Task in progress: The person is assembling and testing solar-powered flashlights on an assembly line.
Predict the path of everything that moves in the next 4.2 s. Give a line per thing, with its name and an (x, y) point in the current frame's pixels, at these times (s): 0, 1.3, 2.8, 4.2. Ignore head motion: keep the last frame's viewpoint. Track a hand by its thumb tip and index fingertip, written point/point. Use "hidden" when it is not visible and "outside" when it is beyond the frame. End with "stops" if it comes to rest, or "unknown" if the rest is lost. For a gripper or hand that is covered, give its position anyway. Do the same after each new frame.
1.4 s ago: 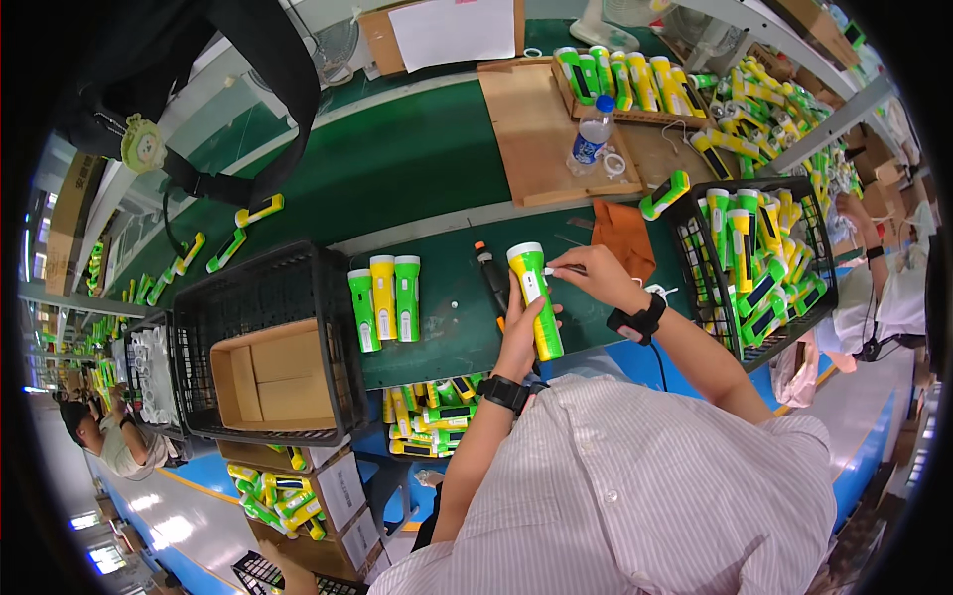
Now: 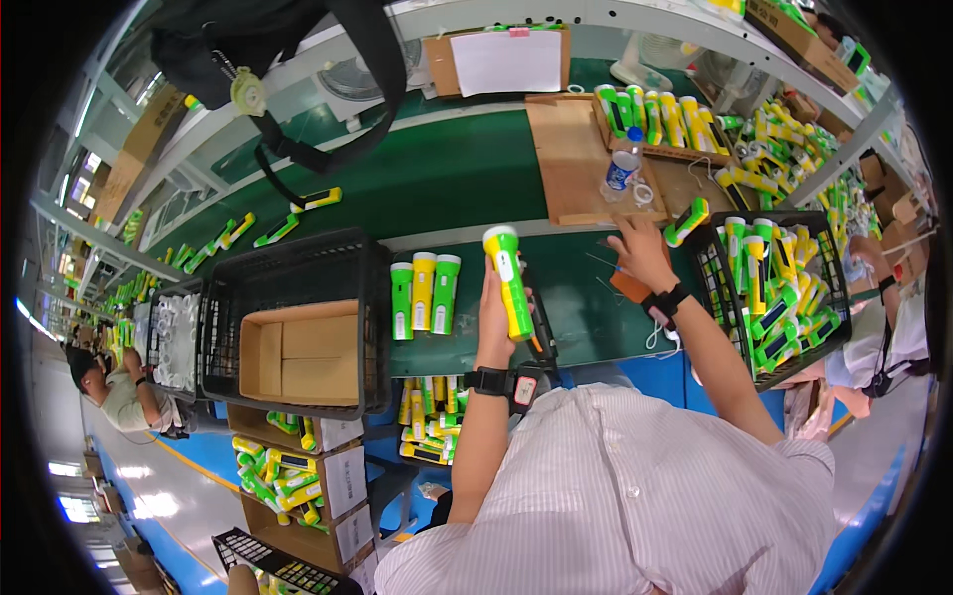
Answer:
yellow and green solar flashlight: (509, 283) (507, 257) (503, 268) (536, 308)
white charging cable: (652, 324) (647, 292) stops
left hand: (498, 273)/(492, 257) (499, 268)/(513, 237) (483, 252)/(513, 237) (551, 324)/(527, 259)
right hand: (610, 237)/(612, 231) (535, 340)/(573, 311) (542, 331)/(549, 285) (590, 332)/(583, 304)

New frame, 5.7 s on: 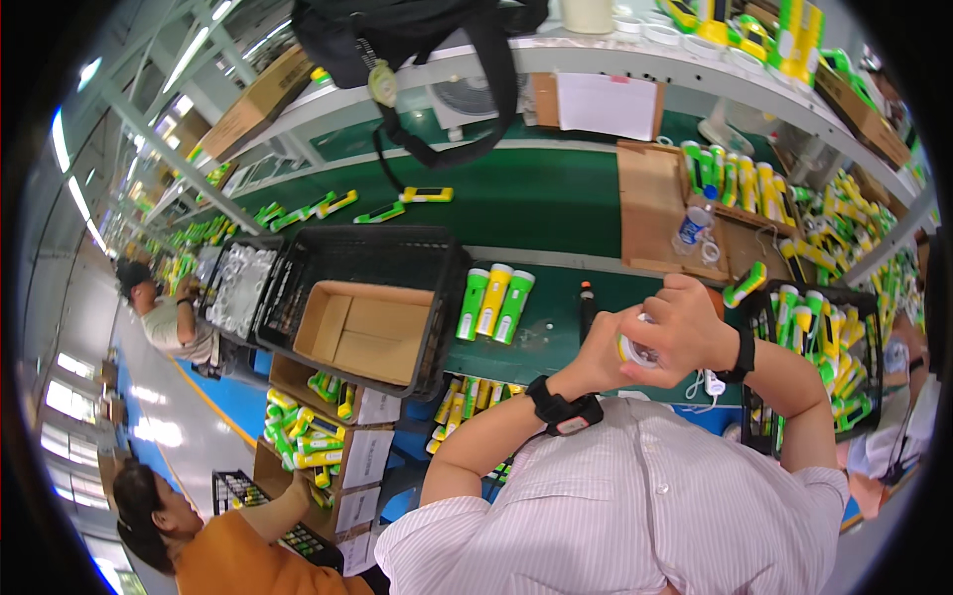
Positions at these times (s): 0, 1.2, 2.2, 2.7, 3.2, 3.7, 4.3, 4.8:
yellow and green solar flashlight: (640, 344) (621, 310) (616, 286) (591, 301) (612, 331) (610, 301) (613, 293) (624, 295)
left hand: (661, 363)/(655, 327) (649, 332)/(642, 302) (649, 302)/(634, 283) (546, 232)/(608, 253) (608, 341)/(626, 271) (638, 291)/(627, 252) (629, 282)/(604, 242) (636, 284)/(615, 225)
right hand: (628, 364)/(636, 332) (634, 316)/(623, 280) (612, 265)/(621, 263) (603, 307)/(601, 287) (603, 374)/(585, 341) (602, 315)/(607, 279) (596, 311)/(621, 261) (590, 315)/(620, 255)

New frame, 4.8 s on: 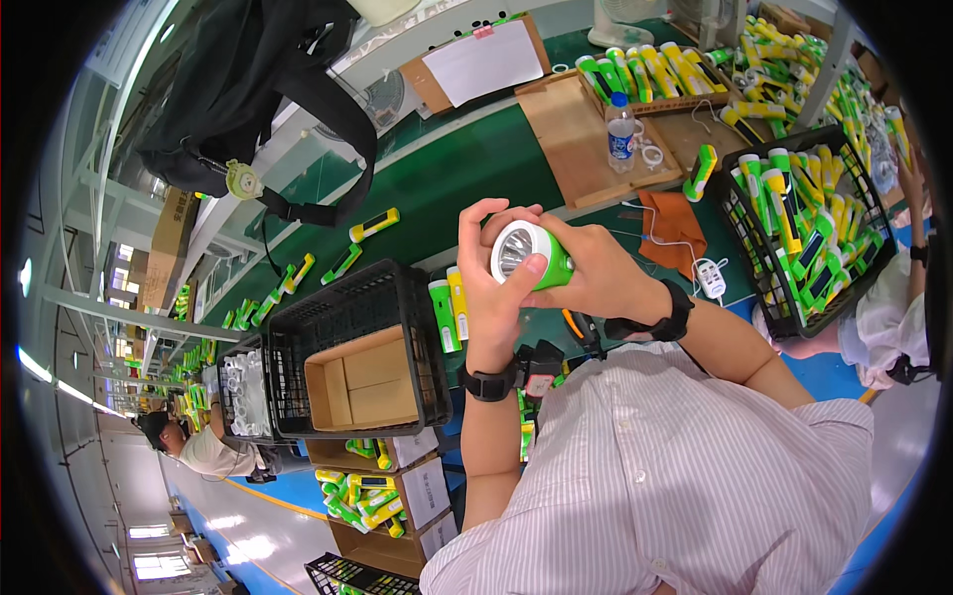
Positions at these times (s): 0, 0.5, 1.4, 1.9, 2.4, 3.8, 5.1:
yellow and green solar flashlight: (545, 268) (564, 290) (565, 293) (534, 249) (549, 272) (580, 282) (550, 264)
left hand: (545, 255)/(501, 201) (547, 286)/(542, 198) (559, 296)/(544, 183) (484, 207)/(474, 171) (498, 253)/(475, 154) (623, 268)/(606, 239) (460, 227)/(536, 205)
right hand: (520, 304)/(528, 225) (542, 306)/(515, 238) (557, 265)/(531, 270) (548, 306)/(546, 245) (563, 326)/(545, 280) (564, 262)/(565, 240) (589, 264)/(565, 275)

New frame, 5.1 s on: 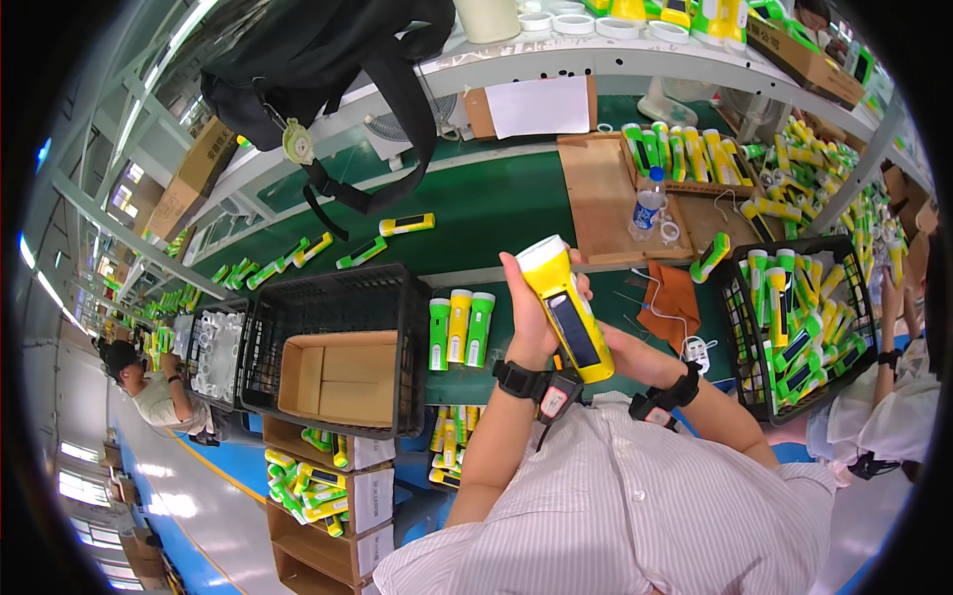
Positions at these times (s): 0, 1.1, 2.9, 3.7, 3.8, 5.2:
yellow and green solar flashlight: (566, 309) (615, 312) hidden hidden hidden hidden
yellow and green solar flashlight: (407, 225) (407, 225) (407, 225) (442, 238) (443, 244) (584, 361)
left hand: (493, 254)/(568, 252) (599, 298)/(595, 243) (439, 253)/(434, 244) (457, 255)/(444, 239) (461, 271)/(440, 249) (599, 351)/(585, 345)
right hand: (601, 317)/(574, 323) (618, 353)/(605, 336) (712, 329)/(703, 326) (576, 304)/(537, 285) (565, 331)/(520, 303) (594, 402)/(604, 360)

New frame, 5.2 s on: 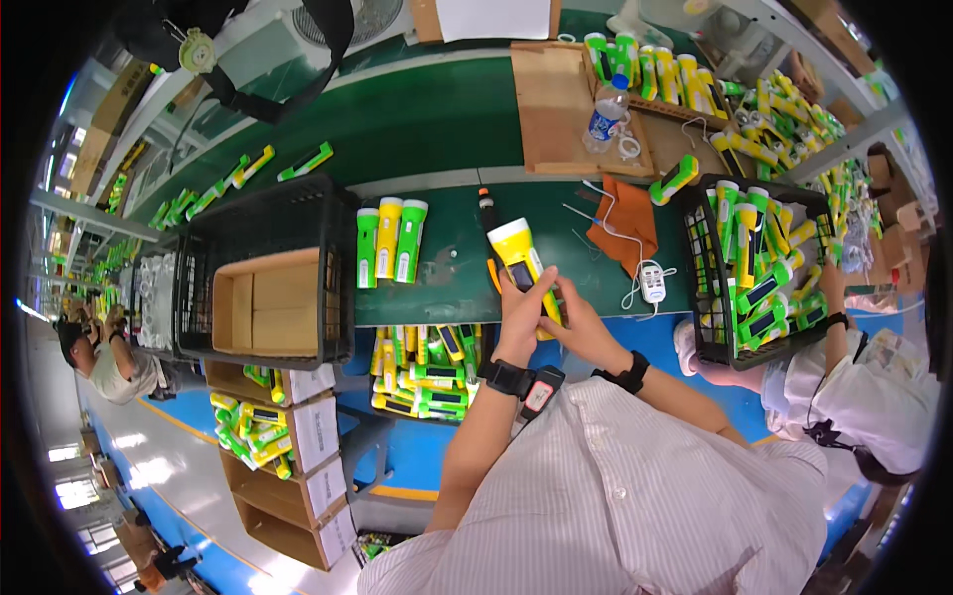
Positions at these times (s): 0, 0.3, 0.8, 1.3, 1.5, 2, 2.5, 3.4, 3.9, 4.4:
yellow and green solar flashlight: (526, 277) (550, 284) (544, 291) (540, 296) (540, 300) (519, 284) (534, 289) (515, 273) (560, 274) (552, 282)
white charging cable: (619, 235) (619, 235) (619, 235) (619, 235) (619, 235) (619, 235) (632, 230) (625, 230) (598, 258) (589, 266)
left hand: (544, 267)/(529, 258) (546, 265)/(551, 256) (546, 265)/(548, 267) (546, 268)/(545, 271) (541, 263)/(542, 269) (505, 249)/(507, 248) (528, 265)/(532, 266) (506, 265)/(506, 246) (579, 286)/(556, 244) (574, 302)/(549, 248)
right hand: (537, 324)/(550, 277) (560, 317)/(563, 282) (543, 334)/(559, 293) (544, 357)/(549, 315) (542, 354)/(545, 327) (565, 357)/(575, 343) (589, 231)/(591, 228) (599, 186)/(594, 181) (595, 261)/(592, 251) (586, 268)/(583, 261)

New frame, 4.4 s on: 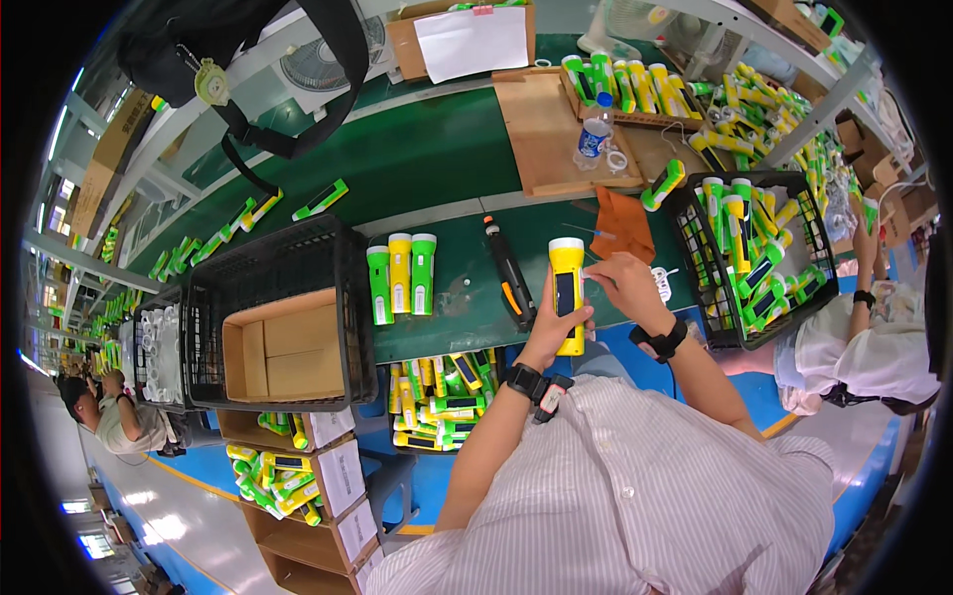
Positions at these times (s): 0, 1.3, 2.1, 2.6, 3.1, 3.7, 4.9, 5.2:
yellow and green solar flashlight: (567, 296) (514, 273) (627, 265) (767, 249) (737, 233) stops
white charging cable: (599, 277) (609, 251) stops
left hand: (591, 311)/(558, 266) (492, 270)/(500, 247) (463, 292)/(465, 281) (383, 318)/(365, 305) (421, 311)/(407, 290) (443, 320)/(414, 306) (430, 320)/(400, 312) (429, 320)/(400, 309)
right hand: (596, 278)/(593, 272) (540, 302)/(538, 271) (594, 293)/(597, 271) (741, 272)/(765, 271) (733, 272)/(746, 249) (574, 310)/(569, 283) unknown

